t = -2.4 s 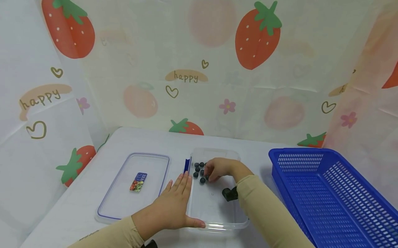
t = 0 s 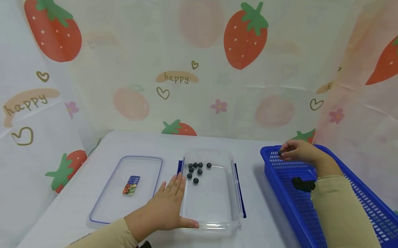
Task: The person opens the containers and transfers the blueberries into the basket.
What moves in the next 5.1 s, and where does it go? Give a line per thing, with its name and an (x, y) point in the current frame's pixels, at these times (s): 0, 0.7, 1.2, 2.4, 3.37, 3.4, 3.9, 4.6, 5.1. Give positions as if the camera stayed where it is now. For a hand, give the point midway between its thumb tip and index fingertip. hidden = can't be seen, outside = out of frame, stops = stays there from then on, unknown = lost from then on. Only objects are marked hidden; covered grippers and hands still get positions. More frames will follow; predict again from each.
blueberry: (280, 154) (286, 162) hidden hidden hidden hidden hidden hidden hidden
right hand: (273, 152) (279, 159) (281, 160) (248, 140) (198, 149) (197, 149) (191, 159) (193, 173) (195, 179)

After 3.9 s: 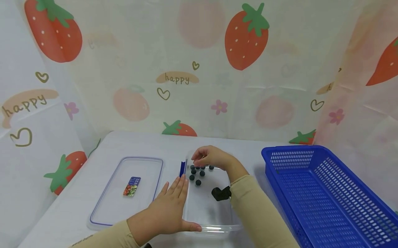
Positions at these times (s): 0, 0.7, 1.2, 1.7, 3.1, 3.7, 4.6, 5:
blueberry: (198, 183) (198, 183) (197, 183) (196, 180) (252, 144) (277, 147) (296, 167) (280, 173)
right hand: (191, 160) (194, 174) (196, 180) (195, 177) (244, 144) (269, 146) (287, 165) (289, 164)

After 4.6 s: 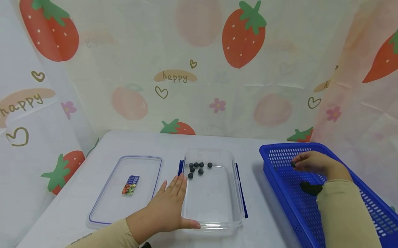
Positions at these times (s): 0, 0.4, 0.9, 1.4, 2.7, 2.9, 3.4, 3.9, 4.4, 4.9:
blueberry: (294, 164) (278, 170) stops
blueberry: (201, 172) (201, 172) (201, 172) (201, 172) (201, 172) (201, 172) (199, 173) (199, 177) (201, 162) (225, 142)
right hand: (285, 162) (287, 161) (283, 149) (254, 139) (197, 158) (198, 162) (198, 171) (198, 174) (199, 160) (222, 142)

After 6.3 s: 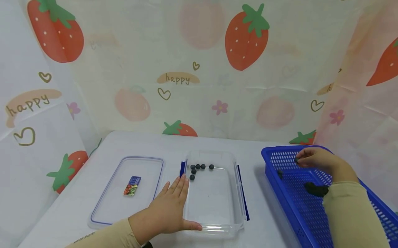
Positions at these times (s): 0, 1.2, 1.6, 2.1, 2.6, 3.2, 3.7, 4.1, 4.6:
blueberry: (297, 160) (286, 172) stops
right hand: (287, 159) (294, 154) (277, 145) (244, 140) (210, 143) (190, 156) (192, 168) (193, 173) (190, 174)

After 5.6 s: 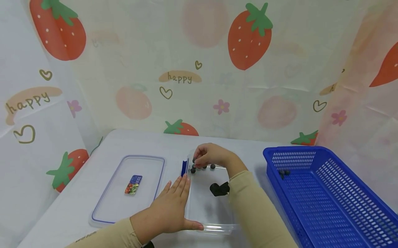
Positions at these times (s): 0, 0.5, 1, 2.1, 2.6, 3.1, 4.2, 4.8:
blueberry: (194, 161) (214, 148) (235, 141) (293, 150) (304, 159) (308, 169) hidden hidden
right hand: (193, 159) (211, 148) (230, 141) (283, 150) (293, 158) (297, 167) (280, 149) (255, 140)

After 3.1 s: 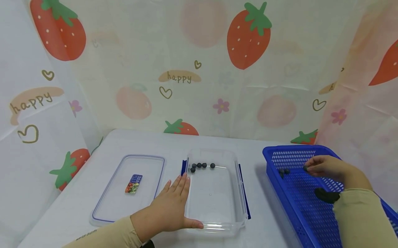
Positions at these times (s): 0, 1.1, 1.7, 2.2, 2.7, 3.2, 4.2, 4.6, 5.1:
blueberry: (193, 169) (193, 169) (193, 169) (193, 169) (193, 169) (193, 169) (192, 171) (192, 168) (191, 158)
right hand: (296, 166) (279, 148) (254, 139) (226, 141) (200, 147) (193, 160) (192, 169) (191, 165) (191, 157)

